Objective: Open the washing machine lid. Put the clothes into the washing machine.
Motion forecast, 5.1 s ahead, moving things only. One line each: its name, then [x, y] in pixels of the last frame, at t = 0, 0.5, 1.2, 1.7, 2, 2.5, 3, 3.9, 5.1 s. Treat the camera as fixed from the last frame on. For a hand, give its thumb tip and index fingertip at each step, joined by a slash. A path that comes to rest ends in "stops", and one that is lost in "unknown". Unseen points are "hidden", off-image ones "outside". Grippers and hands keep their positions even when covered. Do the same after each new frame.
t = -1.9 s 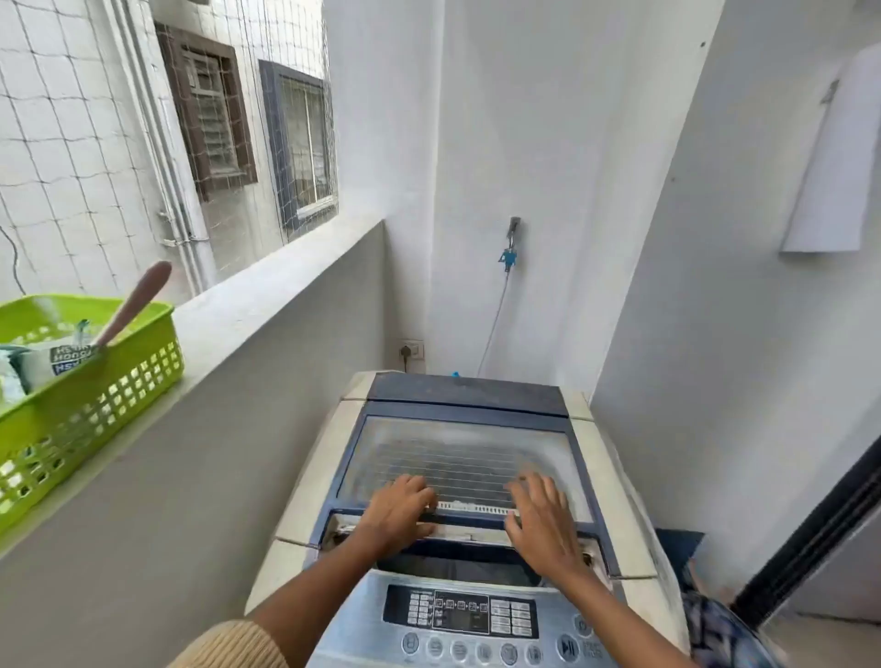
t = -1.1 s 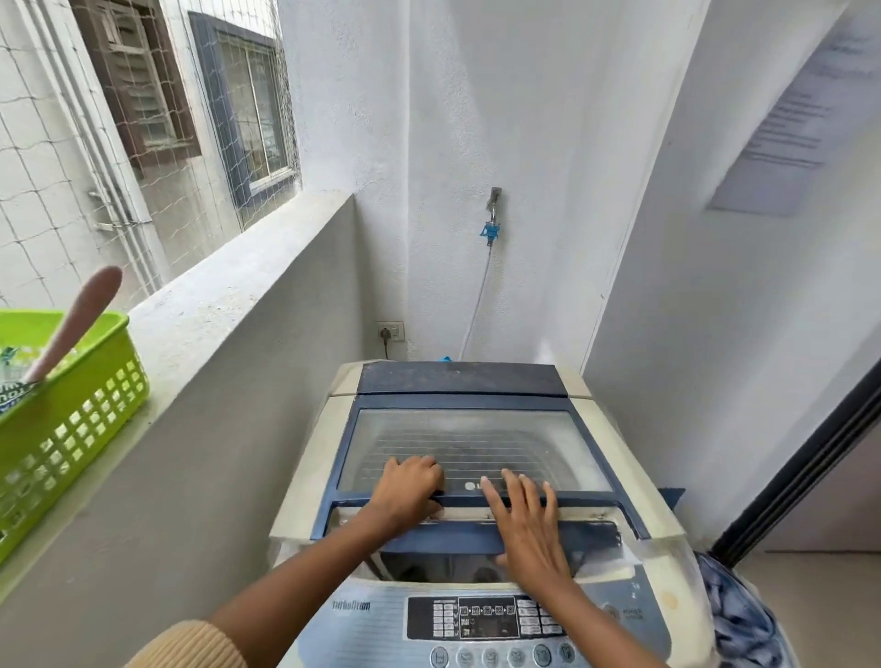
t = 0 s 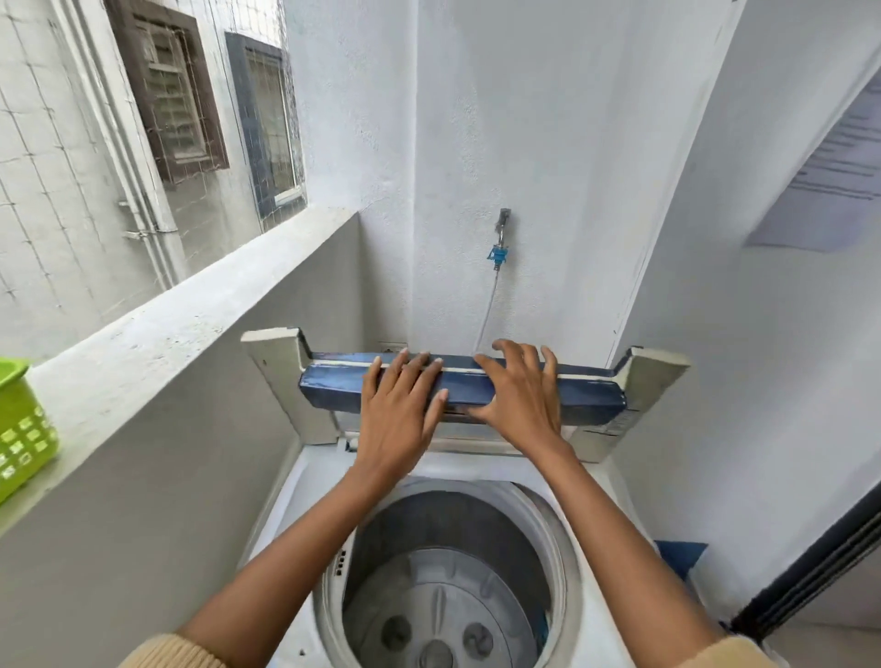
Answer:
washing machine lid with blue handle: [461, 406] [462, 384] stops
blue plaid shirt: outside outside outside outside outside outside outside outside [763, 587]
left hand: [440, 388]/[435, 369] [444, 315]/[441, 318] [452, 322]/[441, 312] [427, 356]/[432, 322] [422, 419]/[435, 396] [593, 557]/[609, 570] [779, 638]/[778, 655] outside [704, 508]/[690, 500]
right hand: [463, 408]/[480, 361] [452, 327]/[474, 322] [454, 329]/[482, 326] [541, 452]/[541, 428] [562, 517]/[560, 494] [706, 583]/[696, 584] outside outside [733, 493]/[723, 456]

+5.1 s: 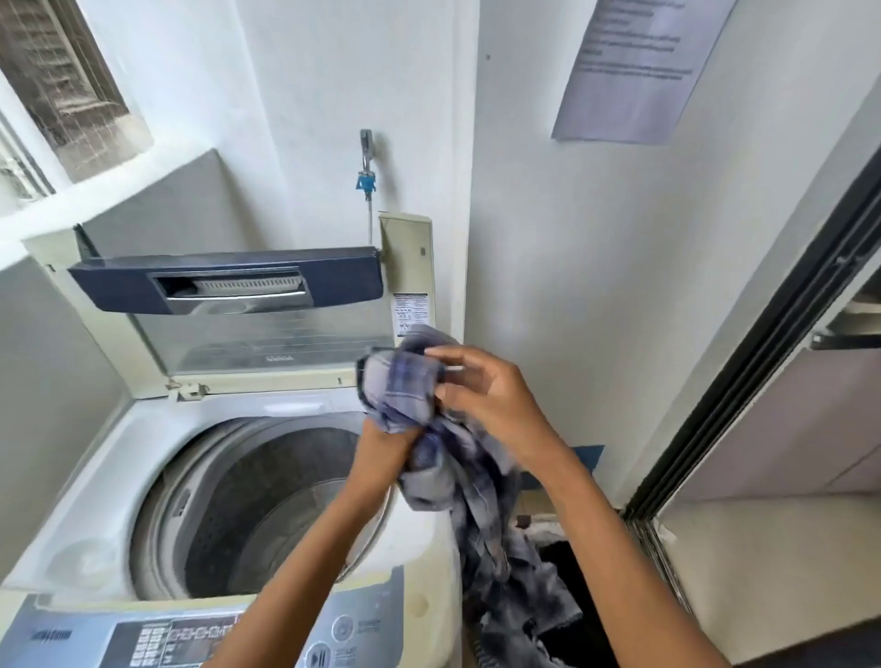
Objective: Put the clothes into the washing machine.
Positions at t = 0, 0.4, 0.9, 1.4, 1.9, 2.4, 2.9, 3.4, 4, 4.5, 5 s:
blue plaid shirt: [461, 475] [358, 433] [322, 433] [259, 378] [201, 418] [274, 470] [259, 461] [236, 421] [326, 537] stops
black and white leaf-print pants: hidden hidden hidden hidden hidden hidden hidden hidden hidden [569, 593] [553, 635]
left hand: [434, 411]/[426, 405] [231, 390]/[245, 385] [152, 435]/[159, 421] [216, 481]/[162, 461] [154, 428]/[142, 415] [107, 407]/[123, 397] [85, 395]/[98, 386] [14, 334]/[35, 316] [284, 460]/[290, 455] [586, 508]/[582, 525] [532, 609]/[528, 626]
right hand: [441, 394]/[425, 359] [493, 522]/[485, 460] [458, 415]/[449, 421] [219, 281]/[194, 243] [164, 321]/[150, 282] [338, 394]/[348, 393] [344, 336]/[323, 337] [318, 284]/[310, 255] [419, 438]/[411, 440] [641, 576]/[639, 576] [570, 657]/[560, 663]

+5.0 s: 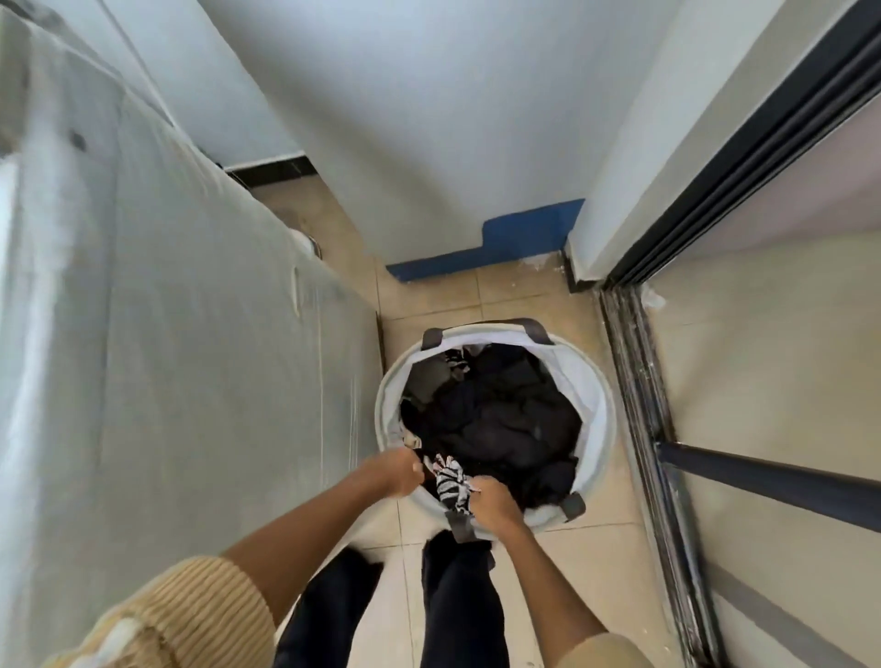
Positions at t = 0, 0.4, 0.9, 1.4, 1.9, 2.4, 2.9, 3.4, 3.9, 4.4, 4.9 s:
black and white leaf-print pants: [449, 482] [444, 471] [342, 496] outside outside hidden outside outside outside outside hidden
left hand: [412, 469]/[403, 491] [408, 476]/[415, 466] [365, 416]/[389, 403] unknown
right hand: [473, 494]/[466, 494] [465, 479]/[473, 479] [405, 409]/[387, 380] [300, 540]/[317, 428] outside unknown

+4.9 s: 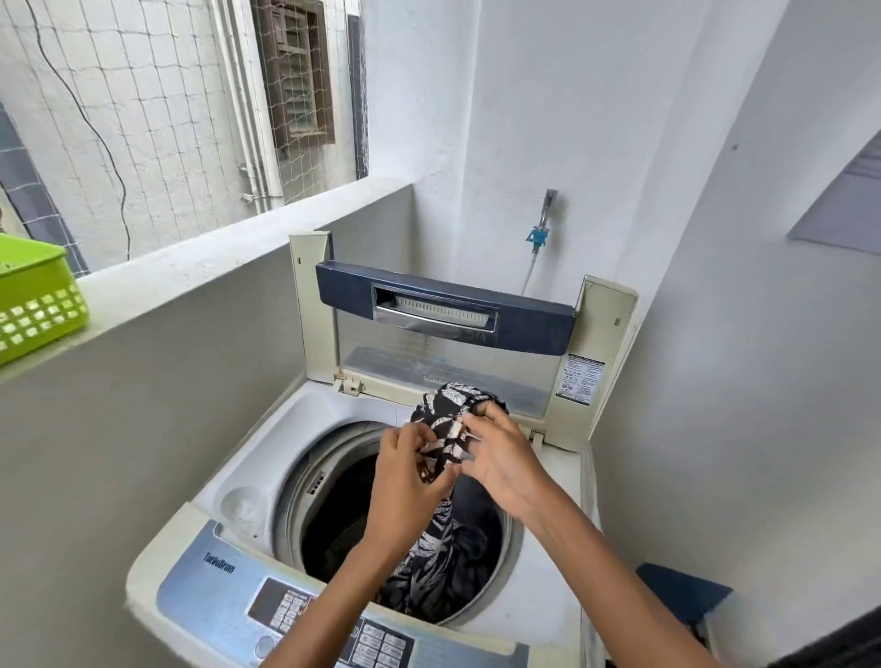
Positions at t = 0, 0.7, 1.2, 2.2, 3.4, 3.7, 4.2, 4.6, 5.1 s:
black and white leaf-print pants: [440, 482] [411, 511] [441, 456] [417, 402] [421, 569] stops
left hand: [461, 462]/[437, 437] [431, 418]/[437, 420] [365, 426]/[370, 442] [316, 350]/[315, 258] [730, 654]/[723, 660] outside outside outside outside
right hand: [457, 416]/[465, 417] [448, 448]/[450, 369] [499, 342]/[492, 324] [527, 304]/[530, 265] outside outside outside outside [818, 642]/outside

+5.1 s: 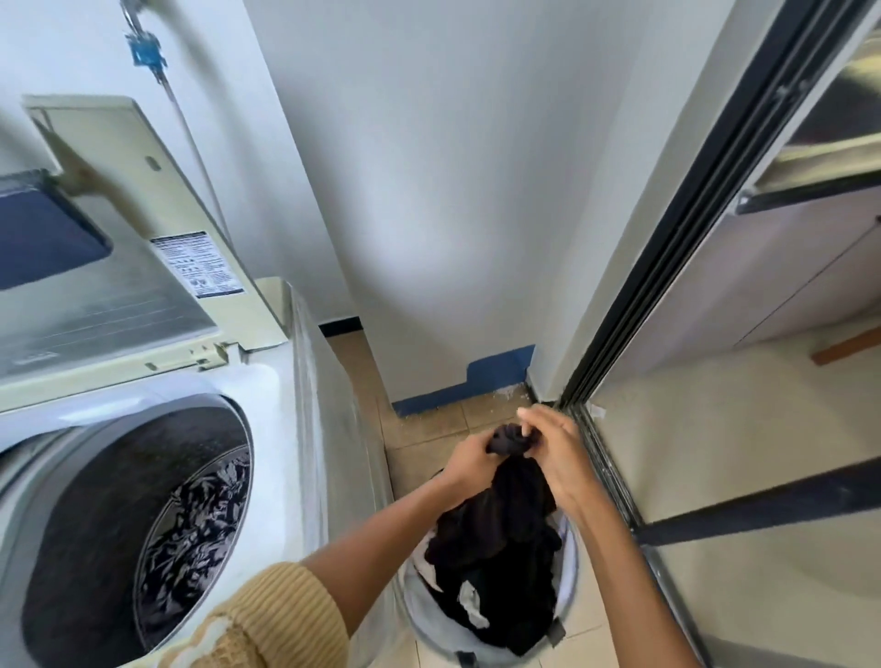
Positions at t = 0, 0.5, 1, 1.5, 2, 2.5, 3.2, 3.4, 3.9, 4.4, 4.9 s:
black elastic-waist pants: [502, 530] [459, 409] [181, 389] outside outside outside outside outside outside outside outside
left hand: [503, 453]/[511, 448] [422, 316]/[454, 315] outside outside unknown
right hand: [515, 411]/[525, 430] [474, 495]/[526, 409] [325, 278]/[288, 273] outside outside outside outside outside outside outside [70, 587]/[140, 544]

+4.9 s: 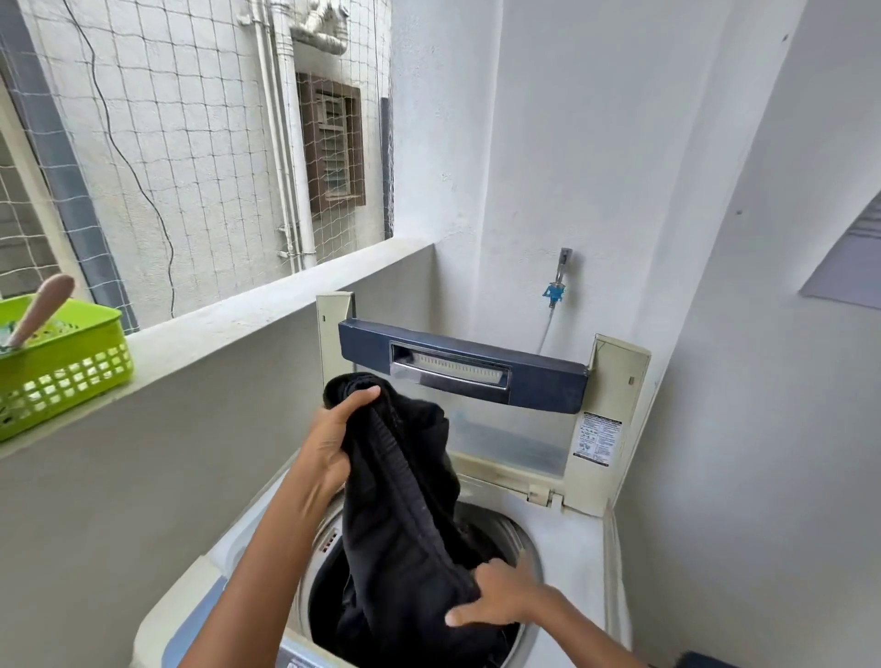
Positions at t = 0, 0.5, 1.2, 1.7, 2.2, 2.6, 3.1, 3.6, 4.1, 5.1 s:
black elastic-waist pants: [399, 523] [439, 486] [421, 630] stops
black button shirt: hidden hidden hidden outside outside outside outside outside outside [491, 493]
left hand: [385, 392]/[375, 387] [289, 360]/[310, 359] [401, 542]/[393, 545] [663, 615]/[669, 616] outside outside outside outside outside [308, 424]/[321, 405]
right hand: [446, 612]/[484, 614] [557, 377]/[553, 332] [501, 556]/[489, 534] outside outside outside outside outside outside [565, 425]/[548, 418]

